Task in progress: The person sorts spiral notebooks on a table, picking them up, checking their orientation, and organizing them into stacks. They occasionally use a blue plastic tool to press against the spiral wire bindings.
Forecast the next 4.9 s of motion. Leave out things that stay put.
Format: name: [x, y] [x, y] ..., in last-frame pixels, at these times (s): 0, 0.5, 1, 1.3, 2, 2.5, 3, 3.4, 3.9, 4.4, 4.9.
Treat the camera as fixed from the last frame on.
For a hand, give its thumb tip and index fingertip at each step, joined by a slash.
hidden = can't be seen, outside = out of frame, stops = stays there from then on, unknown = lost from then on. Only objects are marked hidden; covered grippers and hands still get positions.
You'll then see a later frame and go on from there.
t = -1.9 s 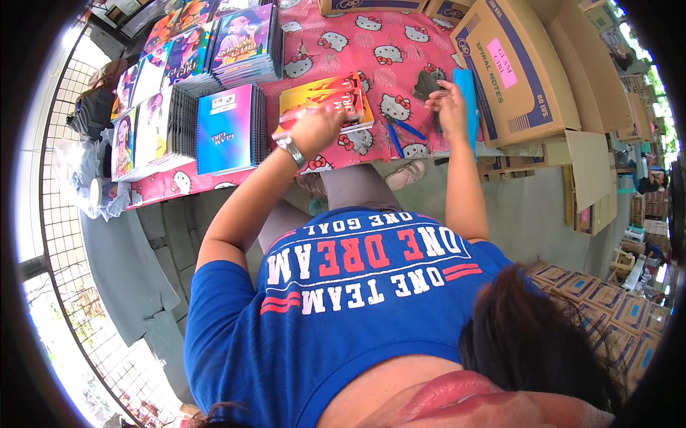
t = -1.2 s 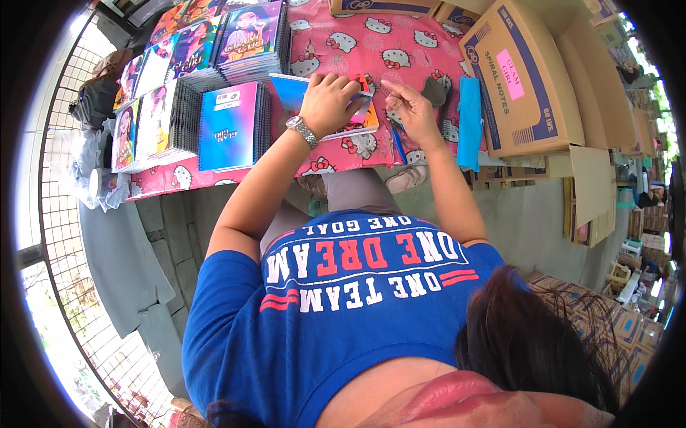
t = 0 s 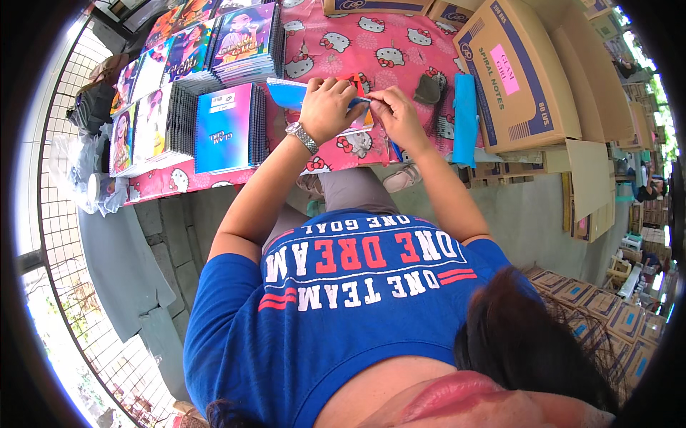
spiral notebook with orange front and blue-pink back: [303, 97] [304, 98] [306, 102] [306, 98] [313, 102] [318, 108] [319, 112] [321, 112] [323, 111] [327, 117] [328, 121]
curled gray-green pad: [429, 90] [429, 90] [429, 90] [429, 90] [424, 92] [375, 106] [358, 111] [354, 109] [355, 94] [351, 97] [332, 99]
black spiral coil: [371, 100] [367, 100] [361, 106] [357, 110] [349, 119] [340, 115] [339, 123] [339, 120] [338, 115] [338, 117] [337, 121]
left hand: [360, 108]/[353, 98] [356, 106]/[357, 89] [345, 106]/[345, 92] [342, 106]/[341, 94] [348, 119]/[348, 106] [340, 126]/[332, 108] [334, 130]/[330, 112] [332, 126]/[328, 109] [328, 118]/[321, 95] [325, 119]/[317, 102] [323, 122]/[317, 104]
right hand: [372, 109]/[370, 97] [374, 108]/[371, 99] [361, 100]/[364, 97] [355, 105]/[356, 91] [417, 107]/[415, 82] [374, 113]/[352, 104] [361, 117]/[348, 105] [354, 118]/[345, 105] [355, 110]/[339, 99] [350, 109]/[328, 98] [340, 108]/[328, 96]

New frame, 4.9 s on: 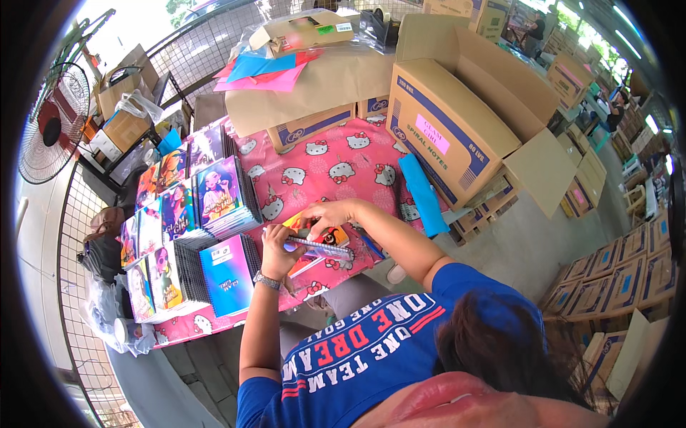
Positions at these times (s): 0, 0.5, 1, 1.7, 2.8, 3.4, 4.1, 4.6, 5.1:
spiral notebook with orange front and blue-pink back: [311, 247] [312, 247] [304, 257] [288, 233] [259, 239] [229, 275] stops
spiral notebook with orange front and blue-pink back: [315, 238] [315, 238] [315, 238] [315, 238] [315, 238] [315, 238] [302, 239] [292, 235] [289, 234]
curled gray-green pad: [304, 231] [292, 226] [298, 221] [337, 194] stops
blue-handled pliers: [369, 242] [369, 242] [369, 242] [366, 239] [332, 241] [372, 249] stops
black spiral coil: [317, 245] [314, 240] [310, 245] [287, 211] [262, 219] [249, 269] stops
black spiral coil: hidden hidden hidden hidden hidden hidden [377, 181] [338, 204] [337, 212]
left hand: [307, 249]/[296, 237] [287, 242]/[284, 234] [295, 241]/[285, 230] [278, 226]/[275, 228] [248, 222]/[243, 214] [228, 260]/[210, 249] [329, 254]/[325, 242] [309, 217]/[303, 211] [320, 220]/[307, 216]
right hand: [314, 236]/[302, 228] [302, 230]/[289, 224] [304, 223]/[289, 225] [371, 246]/[369, 225] [332, 244]/[330, 225] [398, 188]/[407, 185] [369, 180]/[368, 177] [338, 205]/[330, 199] [338, 215]/[330, 209]

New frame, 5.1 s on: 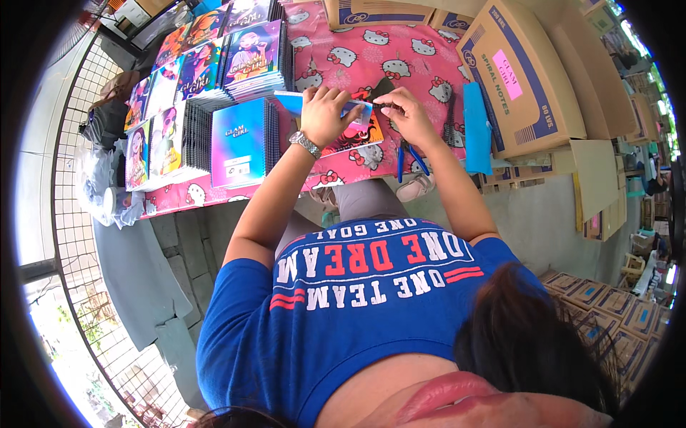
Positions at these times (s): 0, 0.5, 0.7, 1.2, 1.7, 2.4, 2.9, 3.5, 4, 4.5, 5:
spiral notebook with orange front and blue-pink back: [326, 110] [325, 108] [326, 105] [317, 115] [321, 111] [338, 98] [332, 103] [336, 101] [333, 105] [328, 112] [328, 116]
black spiral coil: [384, 106] [379, 104] [374, 103] [362, 95] [361, 96] hidden hidden [358, 107] [360, 105] [363, 103] [357, 117]
left hand: [361, 108]/[348, 100] [363, 114]/[363, 102] [362, 114]/[365, 99] [350, 117]/[352, 104] [347, 106]/[348, 96] [366, 111]/[365, 98] [362, 112]/[361, 102] [356, 119]/[352, 104] [359, 122]/[355, 103] [363, 119]/[357, 102] [354, 129]/[346, 109]
right hand: [383, 110]/[377, 101] [381, 109]/[381, 102] [377, 114]/[378, 106] [361, 102]/[361, 97] [366, 107]/[367, 96] [370, 110]/[379, 102] [368, 109]/[375, 106] [363, 118]/[370, 107] [363, 117]/[367, 107] [363, 111]/[367, 98] [391, 101]/[373, 92]

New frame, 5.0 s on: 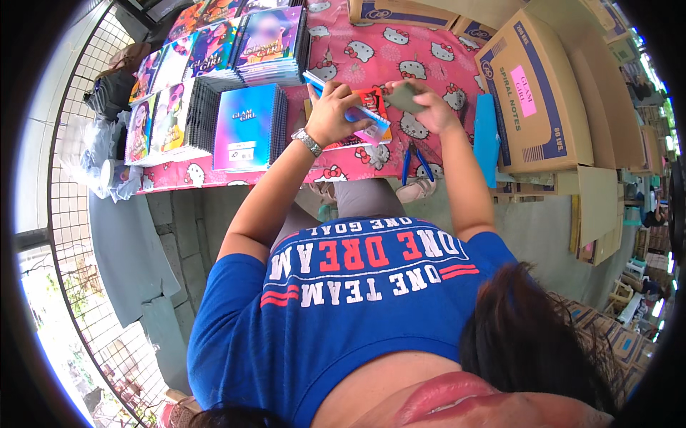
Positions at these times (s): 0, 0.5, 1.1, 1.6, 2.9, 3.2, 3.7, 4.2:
spiral notebook with orange front and blue-pink back: [345, 109] [365, 113] [368, 111] [367, 118] [376, 138] [379, 126] [367, 100] [367, 97]
curled gray-green pad: [404, 98] [405, 121] [401, 118] [381, 108] [378, 106] [411, 97] [413, 102] [413, 102]
blue-handled pliers: [415, 158] [415, 158] [415, 158] [415, 158] [415, 158] [415, 158] [404, 149] [344, 124]
black spiral coil: [371, 113] [386, 122] [384, 121] [383, 119] [384, 130] [386, 112] [369, 83] [369, 84]
left hand: [366, 125]/[361, 104] [374, 130]/[376, 112] [376, 129]/[376, 109] [360, 117]/[361, 98] [352, 119]/[353, 102] [348, 107]/[344, 96] [335, 98]/[329, 96] [329, 106]/[330, 98]
right hand: [409, 102]/[391, 91] [411, 128]/[390, 116] [404, 122]/[383, 110] [391, 110]/[372, 100] [379, 113]/[364, 103] [405, 100]/[416, 83] [402, 152]/[408, 132] [344, 131]/[342, 114]

